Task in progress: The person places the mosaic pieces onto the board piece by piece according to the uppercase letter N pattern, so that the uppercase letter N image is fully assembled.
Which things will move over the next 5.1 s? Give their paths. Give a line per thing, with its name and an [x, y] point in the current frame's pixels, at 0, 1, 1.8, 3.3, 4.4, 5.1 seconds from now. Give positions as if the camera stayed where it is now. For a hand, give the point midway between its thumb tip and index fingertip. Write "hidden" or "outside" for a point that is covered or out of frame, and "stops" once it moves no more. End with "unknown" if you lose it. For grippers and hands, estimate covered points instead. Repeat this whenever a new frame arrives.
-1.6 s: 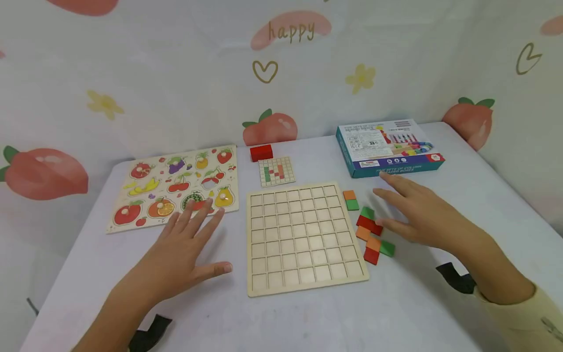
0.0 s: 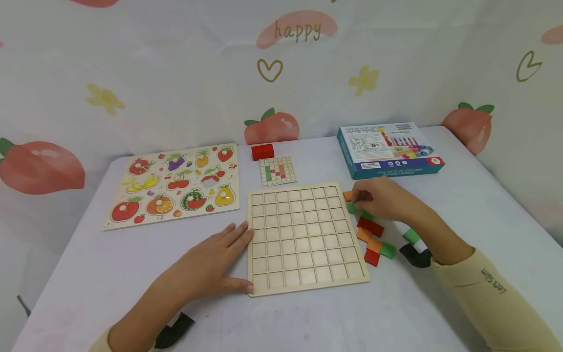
green square tile: [351, 207] [298, 207] [271, 217] stops
right hand: [352, 208] [300, 207] [271, 216] [337, 220] [376, 219] [373, 210]

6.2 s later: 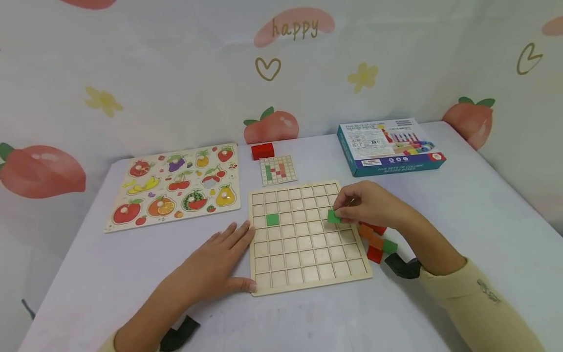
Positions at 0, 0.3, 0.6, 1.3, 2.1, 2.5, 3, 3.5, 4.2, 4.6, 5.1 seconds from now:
green square tile: [334, 216] [319, 216] [309, 220] [289, 227] [272, 231] stops
green square tile: [390, 246] [390, 246] [390, 246] [390, 246] [390, 246] [390, 246] [390, 246] [390, 246] [389, 246] [386, 244] [380, 236]
right hand: [334, 215] [319, 215] [310, 219] [288, 226] [272, 230] [275, 236] [310, 226] [380, 234] [389, 255] [388, 251] [377, 237]

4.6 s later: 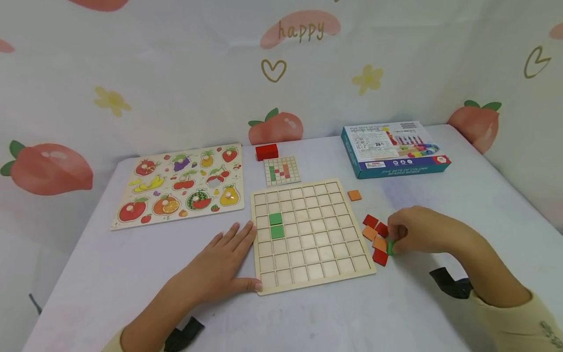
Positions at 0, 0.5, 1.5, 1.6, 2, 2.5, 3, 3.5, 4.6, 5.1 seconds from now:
green square tile: [390, 246] [383, 238] [347, 240] [341, 240] [320, 239] [298, 242] [279, 246] stops
right hand: [391, 253] [381, 240] [348, 239] [343, 239] [321, 239] [297, 242] [278, 246] [278, 247] [330, 237] [395, 235]

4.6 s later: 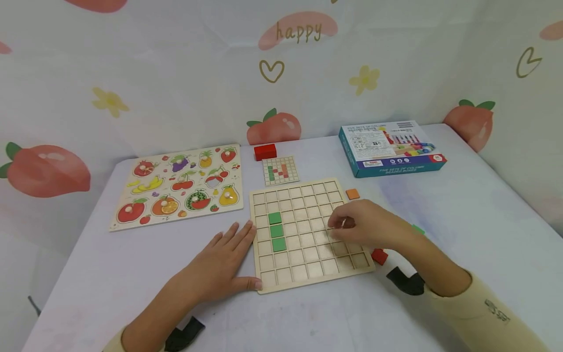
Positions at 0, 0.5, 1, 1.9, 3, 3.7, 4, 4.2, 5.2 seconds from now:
green square tile: [418, 230] [416, 230] [414, 230] [393, 226] [321, 239] [284, 257] stops
right hand: [329, 235] [393, 233] [412, 236] [388, 227] [319, 238] [281, 257] [279, 259] [279, 261] [283, 264]

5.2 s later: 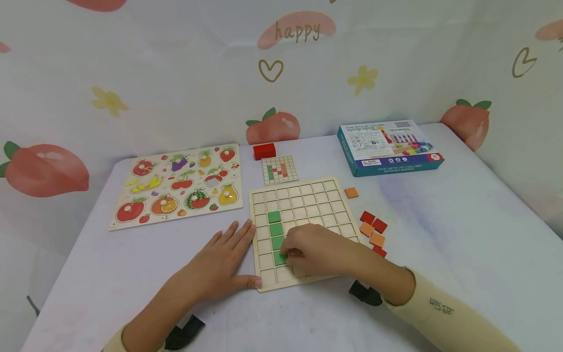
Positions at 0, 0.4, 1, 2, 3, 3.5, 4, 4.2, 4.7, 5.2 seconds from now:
red square tile: [368, 217] [367, 217] [366, 217] [360, 213] [321, 217] [300, 223] [290, 225] stops
right hand: [282, 262] [332, 232] [363, 221] [355, 215] [319, 217] [297, 222] [285, 224] [287, 225] [287, 224] [321, 222]

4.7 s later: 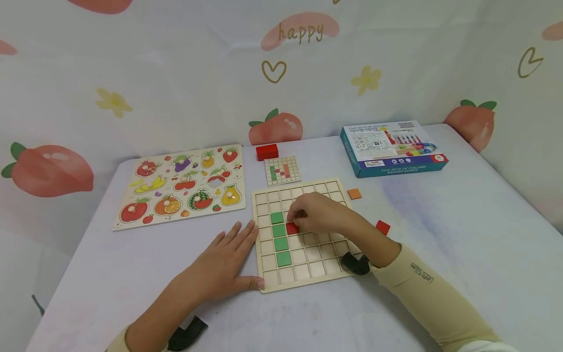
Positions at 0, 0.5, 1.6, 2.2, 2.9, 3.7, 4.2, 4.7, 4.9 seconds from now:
red square tile: [383, 228] hidden [381, 225] [378, 221] [373, 221] [338, 225] [321, 232] [308, 233] [308, 234]
right hand: [290, 225] [324, 223] [379, 232] [376, 224] [370, 225] [337, 227] [319, 232] [306, 233] [305, 236]

